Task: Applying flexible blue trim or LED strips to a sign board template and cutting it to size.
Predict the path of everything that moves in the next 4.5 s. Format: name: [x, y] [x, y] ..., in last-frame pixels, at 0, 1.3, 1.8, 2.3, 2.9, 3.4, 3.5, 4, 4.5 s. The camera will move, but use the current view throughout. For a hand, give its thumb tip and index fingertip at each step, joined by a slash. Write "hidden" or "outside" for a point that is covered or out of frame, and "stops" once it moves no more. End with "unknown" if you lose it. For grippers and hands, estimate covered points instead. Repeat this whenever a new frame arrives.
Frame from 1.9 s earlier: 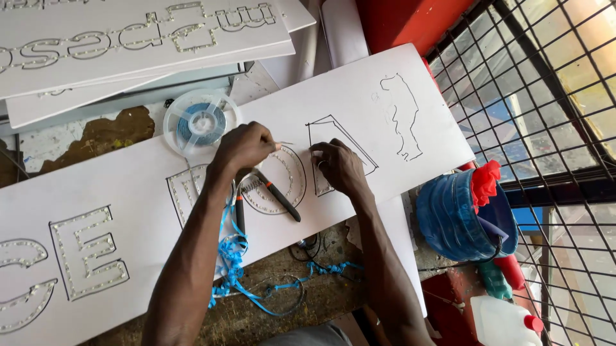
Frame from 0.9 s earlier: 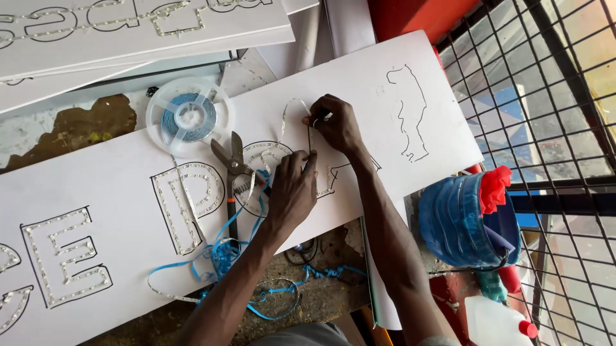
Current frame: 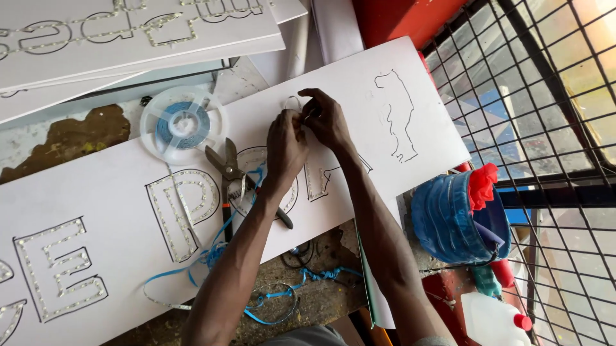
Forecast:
white LED strip: [300, 113] [304, 110] [307, 120] [310, 120] [307, 122] [293, 119] [295, 118] [331, 125] [334, 117]
curly blue backing ribbon: [214, 255] [214, 255] [214, 255] [214, 255] [214, 255] [214, 255] [214, 255] [213, 271] [292, 214]
left hand: [302, 130]/[301, 119] [302, 122]/[302, 105] [301, 129]/[305, 122] [300, 127]/[307, 126] [295, 134]/[302, 132] [271, 149]/[270, 150] [274, 143]/[273, 143] [323, 155]/[327, 149] [312, 122]/[315, 117]
right hand: [309, 120]/[299, 92] [305, 107]/[307, 89] [311, 112]/[314, 95] [312, 113]/[316, 95] [311, 114]/[315, 98] [319, 113]/[316, 102] [319, 113]/[316, 103] [342, 118]/[338, 112] [351, 111]/[345, 119]

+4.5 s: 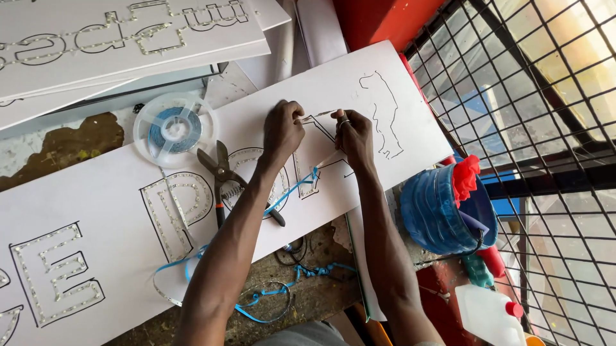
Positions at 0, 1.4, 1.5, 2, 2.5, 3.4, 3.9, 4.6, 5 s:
white LED strip: [321, 114] [328, 131] [327, 132] [313, 122] [313, 122] [324, 129] [333, 138] [334, 139] [344, 150]
left hand: [299, 121]/[302, 116] [310, 116]/[310, 115] [312, 117]/[312, 116] [308, 121]/[307, 119] [307, 122]/[306, 124] [313, 116]/[304, 119] [314, 115]/[306, 118] [311, 116]/[307, 109] [334, 144]/[328, 127]
right hand: [335, 108]/[331, 116] [341, 131]/[337, 128] [340, 132]/[337, 121] [319, 132]/[313, 122] [319, 141]/[315, 124] [348, 155]/[337, 137] [357, 163]/[351, 152] [364, 172]/[353, 160] [365, 181]/[369, 159]

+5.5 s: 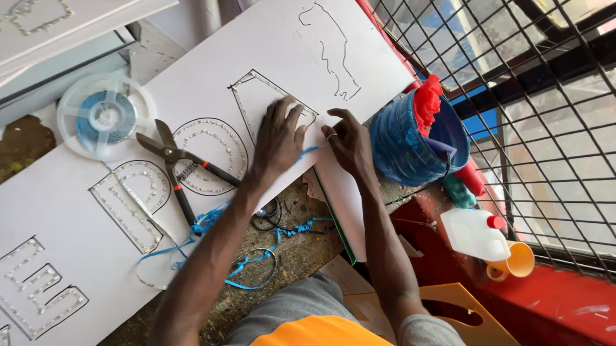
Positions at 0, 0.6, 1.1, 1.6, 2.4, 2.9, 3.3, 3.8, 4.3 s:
white LED strip: [306, 112] [317, 128] [310, 120] [309, 121] [306, 123] [299, 131] [293, 127] [296, 122] [295, 121]
curly blue backing ribbon: [207, 221] [207, 221] [207, 221] [207, 221] [207, 221] [207, 221] [207, 221] [249, 145] [252, 140]
left hand: [304, 128]/[303, 112] [320, 136]/[319, 131] [303, 130]/[305, 130] [304, 131]/[303, 128] [301, 133]/[296, 132] [291, 135]/[286, 139] [285, 130]/[285, 127] [287, 118]/[289, 123] [278, 116]/[286, 124]
right hand: [326, 131]/[326, 116] [340, 133]/[331, 127] [327, 119]/[312, 114] [325, 121]/[315, 116] [320, 126]/[316, 113] [313, 128]/[313, 116] [316, 132]/[303, 127] stops

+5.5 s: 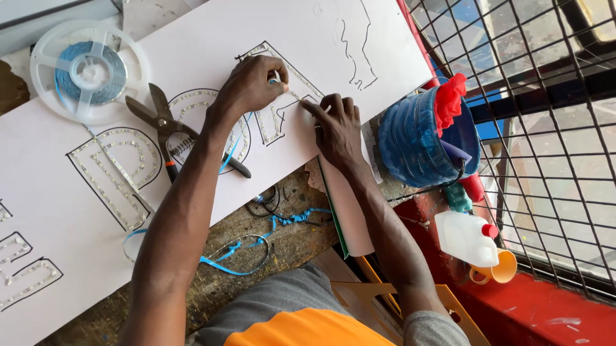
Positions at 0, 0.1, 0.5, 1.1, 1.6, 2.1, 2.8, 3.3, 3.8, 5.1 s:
white LED strip: [295, 96] [292, 96] [292, 93] [288, 93] [286, 104] [284, 102] [277, 111] [268, 111] [267, 103] [264, 91]
curly blue backing ribbon: [231, 154] [227, 160] [226, 155] [186, 189] [184, 190] [181, 180] [123, 173] [123, 173] [123, 173] [138, 161]
left hand: [285, 90]/[282, 90] [284, 92]/[284, 89] [278, 92]/[280, 91] [281, 86]/[281, 88] [277, 107]/[280, 106] [219, 114]/[228, 109] [272, 122]/[267, 112] [261, 116]/[256, 116] [264, 101]/[260, 96] [254, 77]/[264, 56]
right hand: [328, 126]/[304, 102] [328, 127]/[303, 99] [322, 125]/[303, 97] [302, 104]/[296, 98] [305, 106]/[295, 103] [310, 115]/[294, 104] [307, 108]/[282, 106] [300, 111]/[275, 110] [295, 113]/[271, 107] [301, 121]/[269, 104]

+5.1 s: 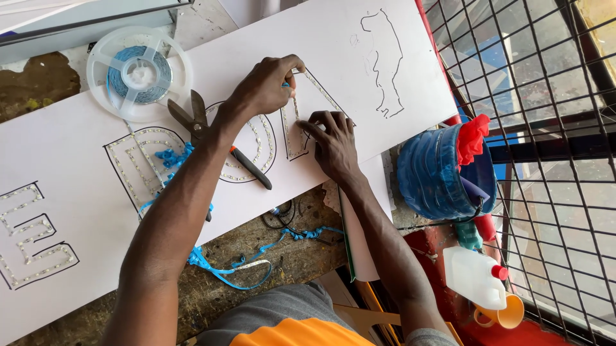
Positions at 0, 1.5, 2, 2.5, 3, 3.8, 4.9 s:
white LED strip: [295, 108] [278, 81] [287, 93] [292, 89] [300, 102] [308, 75] [314, 87]
curly blue backing ribbon: [171, 158] [162, 163] [173, 171] [155, 220] [233, 236] [245, 194] [273, 204]
left hand: [289, 94]/[301, 75] [260, 77]/[264, 63] [279, 102]/[279, 91] [299, 66]/[294, 70] [287, 67]/[291, 64] [293, 86]/[294, 71] [294, 86]/[299, 84]
right hand: [327, 140]/[299, 120] [310, 120]/[292, 93] [311, 122]/[294, 94] [311, 121]/[293, 95] [333, 83]/[321, 70] [329, 81]/[329, 77] [330, 105]/[327, 103]

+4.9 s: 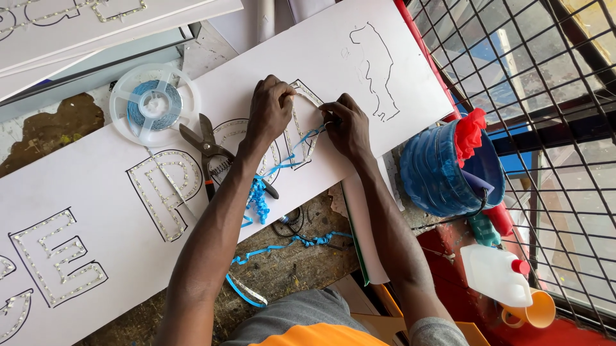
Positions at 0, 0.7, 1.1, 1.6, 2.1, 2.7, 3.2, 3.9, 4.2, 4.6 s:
white LED strip: [307, 98] [311, 104] [311, 106] [312, 104] [312, 105] [312, 111] [321, 120] [326, 129] [326, 127] [330, 136]
curly blue backing ribbon: [258, 197] [258, 197] [258, 197] [258, 197] [258, 197] [258, 197] [258, 197] [258, 197] [258, 197] [251, 224]
left hand: [289, 99]/[294, 96] [299, 95]/[294, 99] [297, 96]/[291, 99] [294, 95]/[293, 95] [293, 95]/[292, 96] [289, 97]/[295, 88] [305, 123]/[311, 106] [312, 129]/[317, 114] [313, 136]/[321, 117] [322, 139]/[324, 133]
right hand: [324, 113]/[321, 111] [324, 123]/[320, 117] [329, 130]/[322, 120] [338, 123]/[325, 111] [347, 132]/[328, 114] [340, 140]/[324, 124] [337, 142]/[331, 124] [335, 134]/[333, 126] [336, 133]/[334, 128] [340, 133]/[336, 132]

